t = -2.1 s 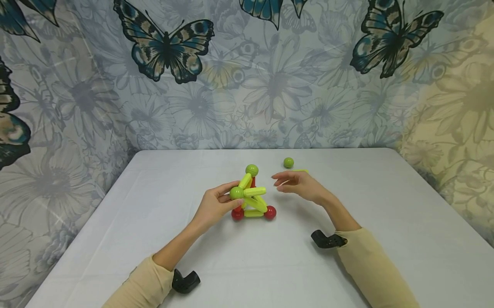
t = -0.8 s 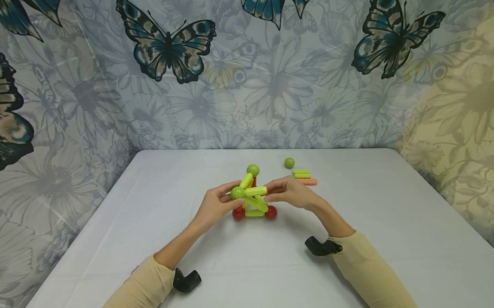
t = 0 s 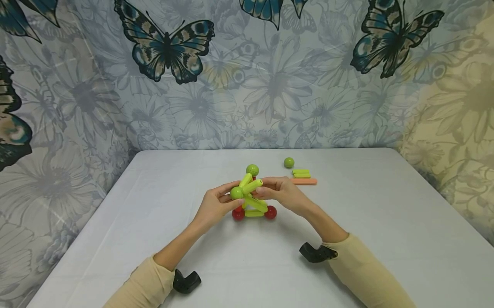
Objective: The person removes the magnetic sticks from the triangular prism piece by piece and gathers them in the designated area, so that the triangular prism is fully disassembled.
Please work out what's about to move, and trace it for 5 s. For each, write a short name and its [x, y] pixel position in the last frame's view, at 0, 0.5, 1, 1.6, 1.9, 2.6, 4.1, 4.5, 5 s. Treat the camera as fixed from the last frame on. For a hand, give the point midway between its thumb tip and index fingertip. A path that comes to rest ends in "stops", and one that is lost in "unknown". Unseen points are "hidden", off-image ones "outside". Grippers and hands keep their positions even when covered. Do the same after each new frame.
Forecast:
short lime-green magnetic stick: [252, 187] [252, 185] [254, 182] [264, 174] [270, 170] [287, 178] [306, 186] stops
right hand: [260, 190] [259, 184] [262, 180] [273, 169] [281, 166] [298, 174] [318, 186] [319, 186] [322, 183]

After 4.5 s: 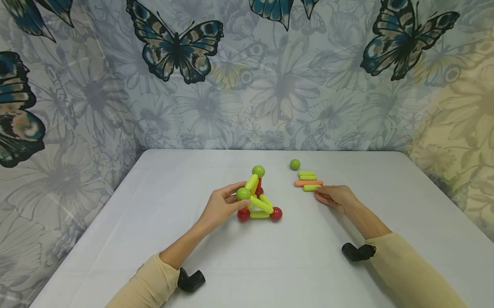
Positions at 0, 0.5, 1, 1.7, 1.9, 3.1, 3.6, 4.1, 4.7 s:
green magnetic ball: [259, 171] [259, 171] [259, 171] [259, 171] [259, 171] [259, 172] [260, 171] [264, 163] [279, 160]
right hand: [325, 188] [329, 185] [311, 175] [274, 168] [268, 168] [263, 174] [264, 172] [271, 160] [288, 155]

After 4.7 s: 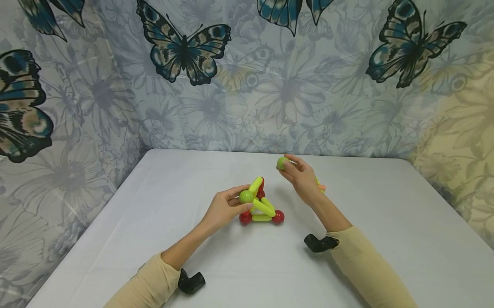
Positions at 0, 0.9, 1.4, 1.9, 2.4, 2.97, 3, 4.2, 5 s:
green magnetic ball: [283, 163] [312, 163] [314, 166] [310, 169] stops
right hand: [292, 159] [322, 159] [324, 161] [318, 164] [318, 165] [318, 164] [318, 164] [327, 157] [295, 172]

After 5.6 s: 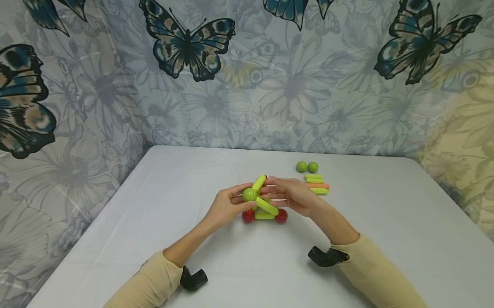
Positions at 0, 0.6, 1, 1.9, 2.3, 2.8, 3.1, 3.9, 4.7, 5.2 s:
short lime-green magnetic stick: [259, 183] [259, 182] [261, 182] [286, 183] [296, 190] [311, 197] [315, 199] [320, 198] stops
right hand: [273, 182] [267, 180] [268, 180] [295, 180] [305, 185] [317, 192] [325, 195] [332, 196] stops

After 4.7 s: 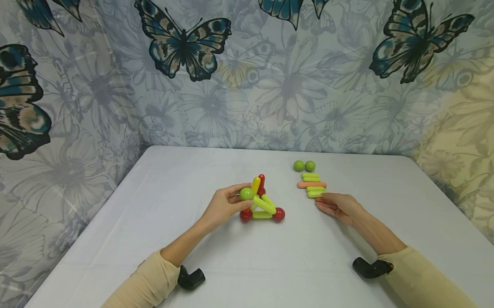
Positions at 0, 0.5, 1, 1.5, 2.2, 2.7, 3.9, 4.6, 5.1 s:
right hand: [327, 195] [327, 195] [328, 184] [302, 181] [276, 181] [266, 184] [265, 181] stops

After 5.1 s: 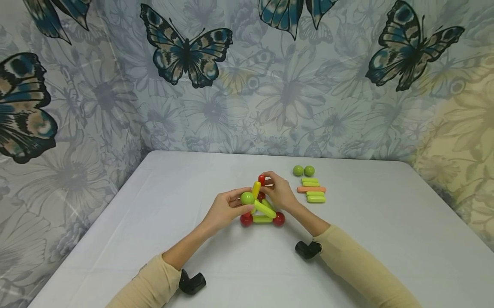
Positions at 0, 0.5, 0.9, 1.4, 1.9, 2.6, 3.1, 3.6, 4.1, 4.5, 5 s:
short red magnetic stick: [262, 181] [278, 180] [287, 184] [294, 190] [302, 194] [309, 200] [316, 204] stops
right hand: [267, 183] [284, 178] [295, 180] [303, 185] [310, 190] [319, 198] [327, 204] [329, 206] [331, 205] [331, 205] [335, 202]

